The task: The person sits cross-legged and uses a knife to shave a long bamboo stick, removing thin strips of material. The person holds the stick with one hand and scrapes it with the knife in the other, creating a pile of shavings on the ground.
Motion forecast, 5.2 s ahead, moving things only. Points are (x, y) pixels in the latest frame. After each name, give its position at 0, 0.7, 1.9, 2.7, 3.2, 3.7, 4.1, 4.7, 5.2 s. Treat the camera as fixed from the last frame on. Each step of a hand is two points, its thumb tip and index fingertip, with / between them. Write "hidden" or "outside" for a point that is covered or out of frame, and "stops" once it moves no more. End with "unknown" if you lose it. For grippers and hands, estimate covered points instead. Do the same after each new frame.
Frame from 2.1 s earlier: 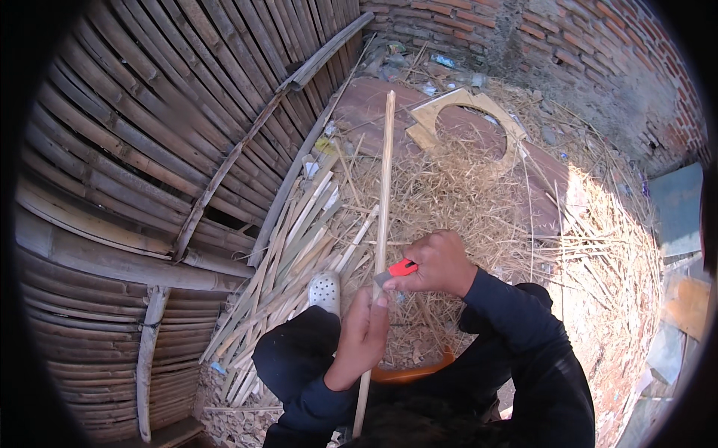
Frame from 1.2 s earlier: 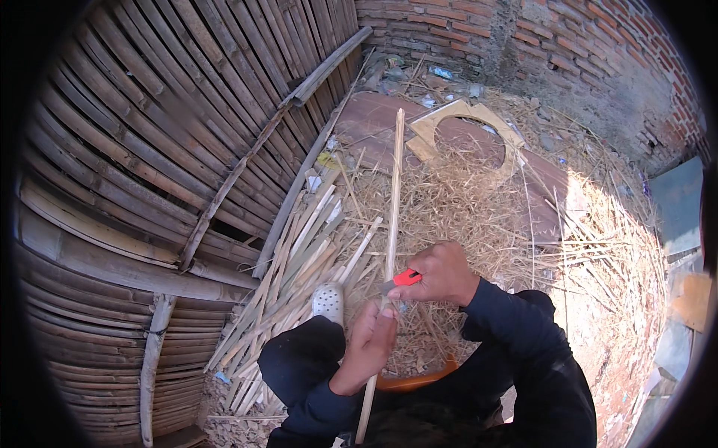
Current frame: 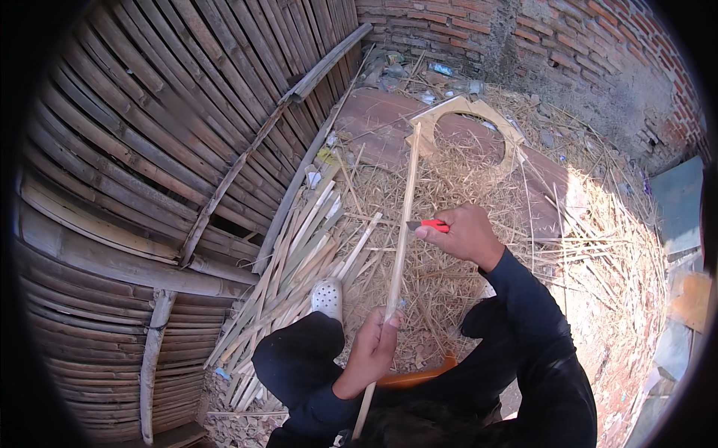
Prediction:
long bamboo stick: (397, 278) (389, 268) (430, 287) (395, 266) (394, 265) (395, 277) (413, 292) (415, 287) (393, 271)
red utility knife: (434, 225) (407, 277) (481, 150) (415, 285) (418, 262) (416, 254) (453, 182) (521, 170) (414, 290)
left hand: (396, 319)/(401, 318) (391, 309)/(398, 308) (424, 348)/(426, 345) (397, 317)/(403, 311) (396, 316)/(400, 311) (397, 321)/(400, 318) (410, 334)/(411, 332) (411, 343)/(414, 334) (396, 321)/(396, 296)
right hand: (420, 235)/(445, 235) (394, 296)/(427, 276) (470, 145)/(488, 160) (401, 308)/(434, 283) (401, 282)/(437, 264) (402, 264)/(431, 249) (436, 185)/(463, 191) (502, 157)/(516, 184) (401, 308)/(438, 285)

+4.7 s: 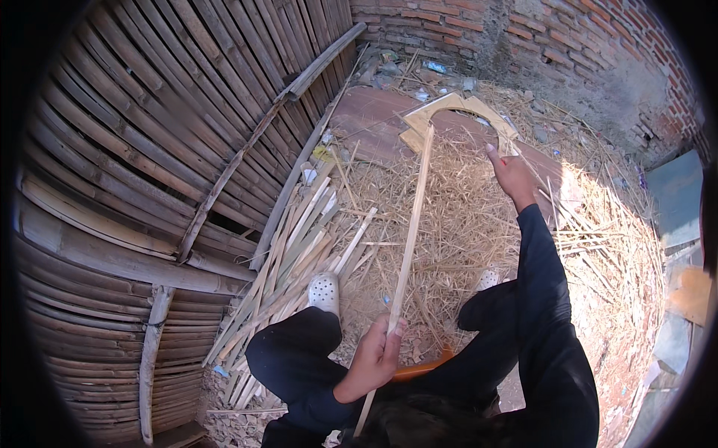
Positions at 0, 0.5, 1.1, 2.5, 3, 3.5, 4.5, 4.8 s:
long bamboo stick: (403, 280) (379, 264) (374, 267) (373, 266) (388, 276) (405, 296) (372, 267) (375, 270)
red utility knife: (504, 162) (401, 282) (393, 287) (396, 266) (415, 214) (452, 152) (395, 265) (390, 282)
left hand: (401, 335)/(404, 326) (384, 313)/(384, 288) (379, 316)/(381, 293) (379, 313)/(378, 288) (389, 325)/(389, 300) (405, 345)/(408, 319) (380, 318)/(374, 292) (380, 321)/(375, 295)
right hand: (485, 151)/(500, 177) (389, 300)/(425, 276) (379, 307)/(413, 285) (383, 287)/(417, 265) (395, 236)/(429, 227) (444, 152)/(467, 168) (381, 279)/(415, 260) (377, 290)/(409, 272)

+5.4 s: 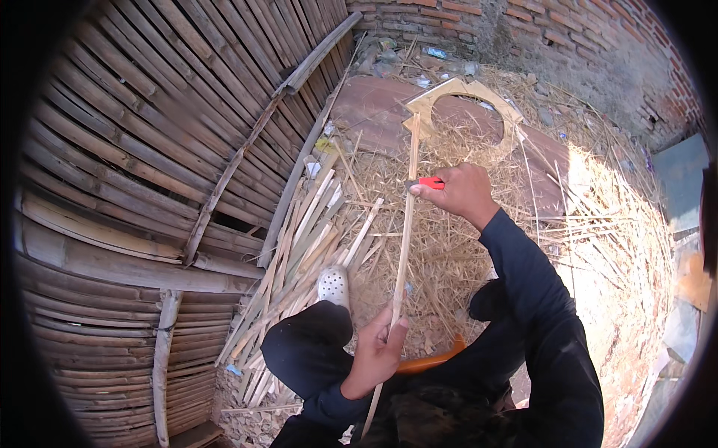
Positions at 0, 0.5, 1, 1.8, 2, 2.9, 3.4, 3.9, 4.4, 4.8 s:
long bamboo stick: (402, 272) (439, 286) (381, 263) (386, 262) (383, 261) (418, 285) (379, 263) stops
red utility knife: (431, 183) (504, 131) (421, 241) (401, 275) (398, 277) (453, 160) (404, 281) (407, 245) (402, 271) (405, 256)
left hand: (407, 323)/(404, 293) (425, 339)/(432, 314) (384, 307)/(392, 286) (394, 310)/(397, 291) (390, 306)/(394, 292) (414, 326)/(409, 298) (380, 307)/(387, 288) (390, 307)/(396, 291) (384, 306)/(389, 286) (388, 305)/(390, 283)
right hand: (415, 187)/(444, 186) (492, 120)/(502, 155) (407, 253)/(428, 241) (388, 285)/(424, 267) (385, 298)/(421, 272) (425, 171)/(457, 185) (389, 300)/(420, 279) (394, 255)/(429, 242) (386, 292)/(419, 271) (390, 275)/(422, 254)

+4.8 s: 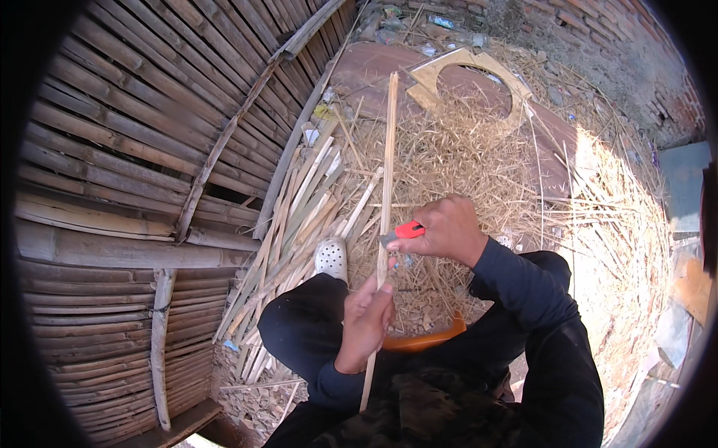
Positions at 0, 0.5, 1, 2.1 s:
long bamboo stick: (384, 244) (401, 254) (427, 272) (390, 235)
red utility knife: (409, 231) (431, 169) (481, 105) (413, 220)
left hand: (390, 285)/(392, 260) (404, 298)/(405, 272) (421, 337)/(425, 308) (393, 272)/(396, 249)
right hand: (393, 252)/(427, 230) (409, 186)/(443, 183) (463, 103)/(485, 125) (396, 235)/(422, 217)

